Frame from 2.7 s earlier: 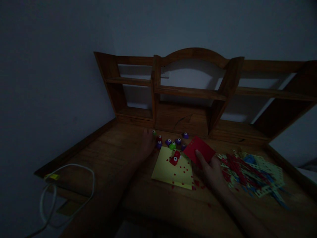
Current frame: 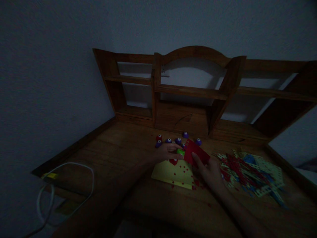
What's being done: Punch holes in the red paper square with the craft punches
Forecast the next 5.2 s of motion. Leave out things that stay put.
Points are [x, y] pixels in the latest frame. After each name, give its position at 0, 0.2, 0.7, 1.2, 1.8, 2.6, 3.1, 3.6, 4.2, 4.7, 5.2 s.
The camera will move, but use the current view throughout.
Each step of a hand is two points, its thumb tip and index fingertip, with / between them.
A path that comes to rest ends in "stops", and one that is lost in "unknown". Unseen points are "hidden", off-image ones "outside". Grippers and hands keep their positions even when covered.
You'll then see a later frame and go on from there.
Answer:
green craft punch: [181, 153] [181, 153] [181, 153] [181, 153] [181, 154] [181, 154] [181, 154] [181, 153] [177, 143] [170, 141] [172, 142]
left hand: [183, 158]/[183, 151] [183, 159]/[183, 151] [182, 159]/[183, 150] [182, 160]/[182, 150] [183, 162]/[183, 151] [183, 162]/[183, 152] [184, 160]/[183, 154] [184, 159]/[183, 152] [175, 139]/[177, 139] [170, 136]/[173, 138] [171, 137]/[175, 142]

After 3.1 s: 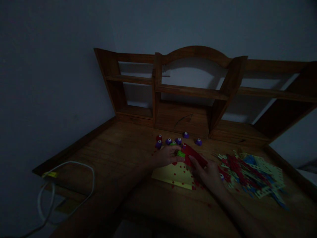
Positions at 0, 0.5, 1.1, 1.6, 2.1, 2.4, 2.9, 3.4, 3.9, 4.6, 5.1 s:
green craft punch: [181, 154] [181, 153] [177, 143] [170, 141] [172, 142] [171, 143] [175, 141] [177, 142] [177, 141] [178, 147] [178, 146]
left hand: [184, 161]/[184, 154] [184, 159]/[183, 152] [175, 139]/[178, 139] [170, 136]/[174, 138] [172, 136]/[175, 142] [171, 136]/[173, 143] [175, 141]/[176, 139] [177, 144]/[177, 140] [174, 141]/[175, 139] [181, 151]/[180, 147] [180, 150]/[179, 145]
right hand: [193, 158]/[190, 160] [191, 159]/[191, 162] [194, 156]/[195, 160] [194, 156]/[195, 163] [193, 156]/[195, 163] [193, 156]/[195, 164] [195, 155]/[195, 161] [194, 155]/[195, 163] stops

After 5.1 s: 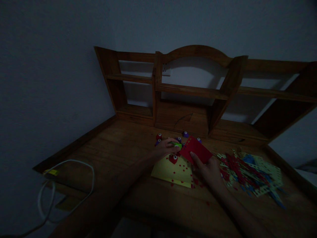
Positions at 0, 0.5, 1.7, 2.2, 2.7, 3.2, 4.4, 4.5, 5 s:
green craft punch: [178, 145] [178, 145] [179, 149] [180, 151] [180, 152] [178, 150] [162, 134] [160, 132] [153, 135]
left hand: [180, 149]/[179, 144] [180, 149]/[179, 144] [183, 156]/[182, 149] [184, 160]/[184, 151] [183, 160]/[183, 152] [184, 159]/[180, 152] [167, 134]/[166, 134] [165, 132]/[164, 131] [157, 136]/[153, 137]
right hand: [193, 156]/[195, 163] [194, 155]/[195, 163] [193, 155]/[195, 163] [192, 156]/[195, 164] [192, 157]/[195, 166] [190, 158]/[189, 159] [194, 154]/[196, 166] [193, 154]/[196, 166] [194, 155]/[195, 163]

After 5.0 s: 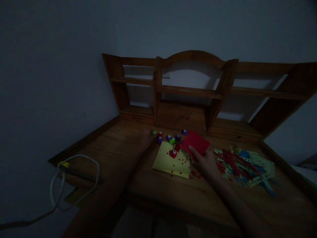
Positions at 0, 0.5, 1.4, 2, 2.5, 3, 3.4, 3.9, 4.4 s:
red paper square: [195, 143] [188, 145] [177, 126] [174, 133] [179, 138] [177, 134] [180, 135] [182, 141] [181, 140]
purple craft punch: [215, 168] [215, 168] [215, 168] [211, 166] [199, 149] [201, 148] [202, 147] [196, 149] [196, 149]
left hand: [158, 133]/[154, 135] [157, 130]/[155, 132] [180, 133]/[182, 136] [172, 132]/[179, 140] [177, 136]/[179, 143] [181, 141]/[178, 145] [181, 143]/[180, 150] [185, 149]/[183, 149] [184, 147]/[183, 151]
right hand: [191, 148]/[192, 156] [186, 151]/[185, 155] [225, 171]/[219, 161] [212, 168]/[209, 163] [198, 150]/[197, 142] [198, 153]/[199, 147] [200, 148]/[199, 147] [196, 154]/[195, 148] [197, 153]/[195, 148]

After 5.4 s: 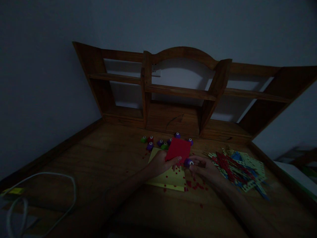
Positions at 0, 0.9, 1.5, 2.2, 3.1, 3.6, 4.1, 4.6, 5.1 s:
red paper square: [178, 151] [180, 153] [180, 155] [179, 154] [171, 145] [172, 145] [175, 148] stops
purple craft punch: [189, 163] [187, 165] [188, 168] [189, 167] [193, 160] [196, 156] [190, 156] [187, 159] [187, 160]
left hand: [180, 158]/[177, 166] [183, 162]/[182, 165] [184, 164]/[186, 160] [183, 167]/[185, 165] [176, 151]/[175, 156] [176, 151]/[175, 156] [178, 154]/[176, 158] [179, 156]/[176, 159] [179, 157]/[177, 159]
right hand: [190, 168]/[187, 162] [189, 167]/[187, 163] [189, 170]/[186, 163] [187, 172]/[186, 166] [198, 153]/[190, 162] [202, 149]/[193, 158] [192, 162]/[191, 154] [190, 165]/[190, 157] [189, 165]/[188, 158]

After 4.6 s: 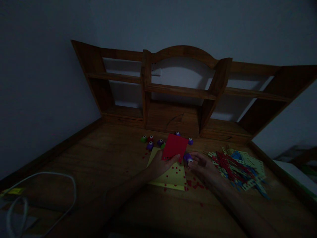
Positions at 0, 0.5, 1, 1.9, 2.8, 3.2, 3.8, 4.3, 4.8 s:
red paper square: [175, 148] [176, 149] [176, 150] [180, 153] [180, 155] [180, 155] [183, 161] [192, 145] [198, 143]
purple craft punch: [188, 159] [188, 159] [186, 161] [186, 164] [187, 166] [186, 166] [189, 165] [195, 158] [200, 155]
left hand: [179, 156]/[176, 159] [179, 156]/[177, 159] [180, 158]/[181, 160] [182, 161]/[183, 162] [184, 163]/[184, 160] [184, 164]/[180, 172] [186, 168]/[185, 168] [185, 166]/[183, 162] [182, 161]/[181, 162]
right hand: [190, 165]/[190, 156] [189, 164]/[189, 157] [189, 163]/[185, 160] [188, 168]/[187, 161] [186, 170]/[184, 161] [186, 171]/[183, 161] [188, 171]/[185, 162] [196, 160]/[194, 151] [202, 155]/[202, 153]

